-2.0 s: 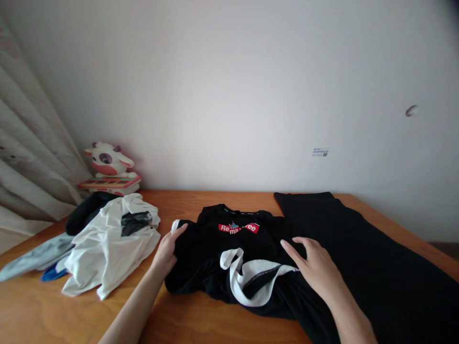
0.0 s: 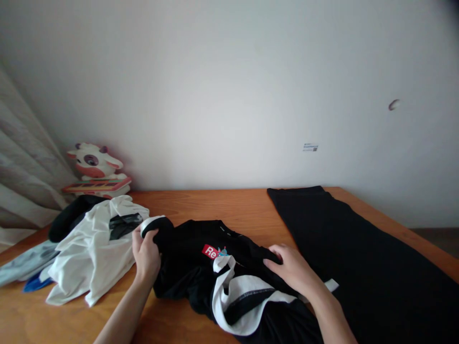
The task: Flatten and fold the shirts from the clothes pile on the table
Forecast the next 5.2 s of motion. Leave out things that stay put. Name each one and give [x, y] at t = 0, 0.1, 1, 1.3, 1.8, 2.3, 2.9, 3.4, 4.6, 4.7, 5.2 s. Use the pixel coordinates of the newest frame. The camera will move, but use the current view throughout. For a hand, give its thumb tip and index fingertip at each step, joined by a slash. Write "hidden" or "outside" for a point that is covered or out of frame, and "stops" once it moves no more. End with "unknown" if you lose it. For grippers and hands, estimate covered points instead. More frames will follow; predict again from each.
left hand: [158, 229]/[151, 226] [157, 229]/[142, 226] [187, 237]/[191, 224] [207, 257]/[221, 240] [206, 265]/[217, 235] [203, 250]/[210, 231] [208, 253]/[209, 253] [219, 290]/[221, 267] [206, 255]/[212, 246] [208, 256]/[212, 254] [191, 234]/[189, 234]
right hand: [266, 259]/[267, 259] [268, 252]/[266, 252] [261, 270]/[257, 278] [242, 288]/[232, 259] [250, 293]/[238, 291] [270, 310]/[275, 303] [266, 285]/[255, 279] [253, 309]/[235, 312] [255, 288]/[246, 281] [255, 289]/[246, 284] [264, 251]/[258, 249]

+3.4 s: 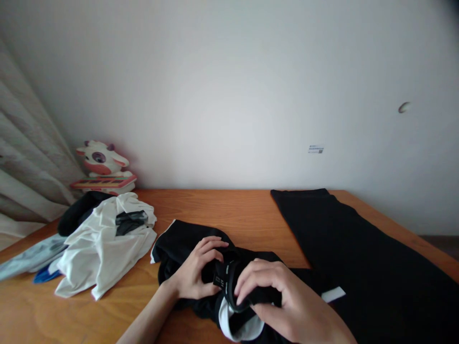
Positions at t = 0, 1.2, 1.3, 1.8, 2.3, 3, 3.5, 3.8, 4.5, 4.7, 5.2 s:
black T-shirt with red logo and white trim: [229, 283] [232, 284] [232, 284] [233, 280] [233, 274] [235, 261] [238, 264] [238, 263] [235, 252] [233, 242] [232, 234]
left hand: [222, 290]/[224, 266] [209, 255]/[216, 245] [211, 255]/[215, 253] [195, 233]/[193, 233] unknown
right hand: [257, 310]/[240, 312] [260, 289]/[250, 281] [260, 290]/[250, 284] [268, 252]/[262, 250] [276, 241]/[271, 235] [280, 240]/[285, 213] [274, 269]/[269, 262] [265, 276]/[268, 254] [264, 248]/[260, 231] [261, 238]/[258, 223] [262, 228]/[258, 221]

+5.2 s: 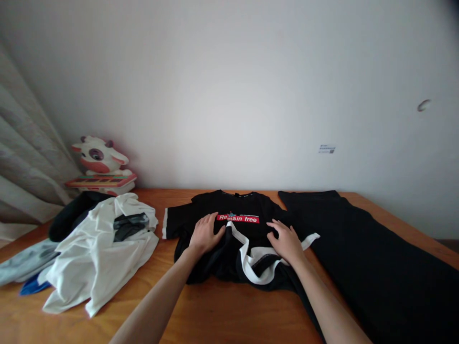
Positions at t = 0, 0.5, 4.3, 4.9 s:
black T-shirt with red logo and white trim: [240, 239] [239, 240] [235, 256] [235, 259]
left hand: [223, 226]/[218, 214] [232, 248]/[231, 247] [163, 283]/[169, 272] [200, 306]/[215, 268]
right hand: [272, 233]/[267, 224] [272, 233]/[267, 224] [280, 251]/[278, 246] [273, 276]/[272, 246]

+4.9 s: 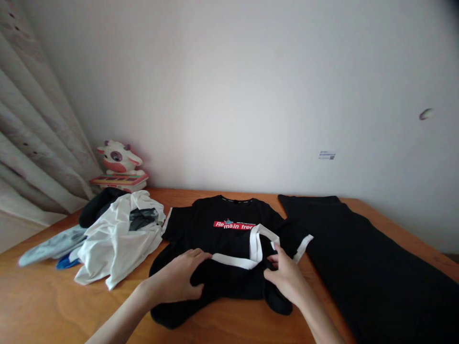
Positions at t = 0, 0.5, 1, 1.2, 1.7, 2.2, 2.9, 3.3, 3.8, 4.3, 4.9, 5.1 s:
black T-shirt with red logo and white trim: [231, 252] [231, 265] [231, 265] [231, 265] [228, 258] stops
left hand: [198, 288]/[213, 259] [209, 271]/[211, 274] [223, 249]/[220, 234] [237, 240]/[233, 227] [258, 249]/[253, 230] [261, 253]/[255, 231] [268, 264]/[274, 251] [278, 284]/[285, 266] [269, 261]/[280, 244] [266, 266]/[286, 255] [260, 239]/[263, 233] [257, 225]/[257, 221]
right hand: [265, 269]/[267, 244] [268, 284]/[264, 285] [286, 248]/[296, 257] [288, 246]/[295, 252] [291, 233]/[292, 230] [317, 237]/[320, 232] [309, 236]/[315, 227] [283, 252]/[291, 233] [299, 257]/[293, 251] [299, 260]/[291, 244] [294, 259]/[283, 250] [294, 259]/[283, 249]

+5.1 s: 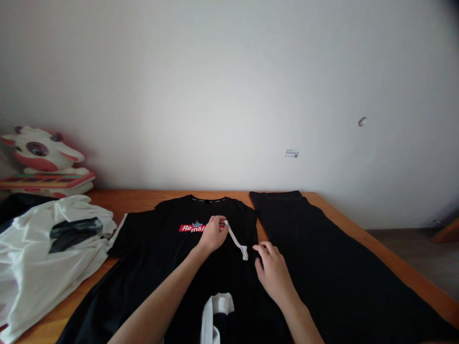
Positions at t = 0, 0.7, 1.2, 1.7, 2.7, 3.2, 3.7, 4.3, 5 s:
left hand: [227, 227]/[227, 222] [222, 218]/[220, 213] [218, 225]/[219, 221] [215, 229]/[218, 224] [233, 263]/[246, 254] [238, 254]/[243, 256] [244, 273]/[236, 267] [242, 279]/[238, 273] [223, 227]/[221, 219]
right hand: [261, 258]/[252, 249] [266, 261]/[255, 247] [269, 260]/[257, 251] [268, 261]/[256, 255] [261, 262]/[256, 262] [261, 262]/[257, 262] [264, 264]/[260, 264] [266, 267]/[260, 266] [258, 260]/[260, 265]

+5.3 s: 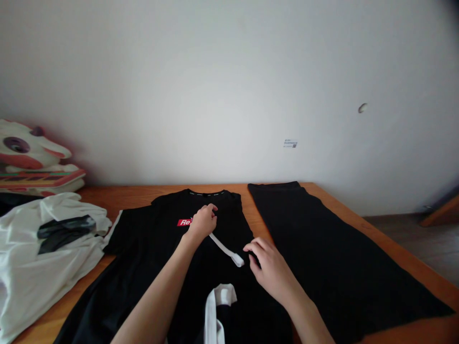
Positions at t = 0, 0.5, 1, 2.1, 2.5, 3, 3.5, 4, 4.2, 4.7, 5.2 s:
black T-shirt with red logo and white trim: [196, 264] [197, 263] [194, 259] [199, 260] [198, 263] [193, 265] [184, 266] stops
left hand: [213, 217]/[217, 212] [236, 207]/[231, 200] [241, 200]/[238, 197] [246, 216]/[245, 207] [247, 217]/[251, 215] [221, 263]/[227, 243] [214, 255]/[219, 241] [178, 224]/[183, 227] [174, 223]/[179, 228] [109, 226]/[120, 221] [114, 232]/[123, 214]
right hand: [253, 256]/[244, 253] [243, 261]/[241, 257] [261, 264]/[247, 250] [255, 264]/[243, 257] [248, 254]/[246, 259] [250, 255]/[246, 254] [245, 253]/[246, 257] [189, 217]/[195, 230] [191, 218]/[195, 231] stops

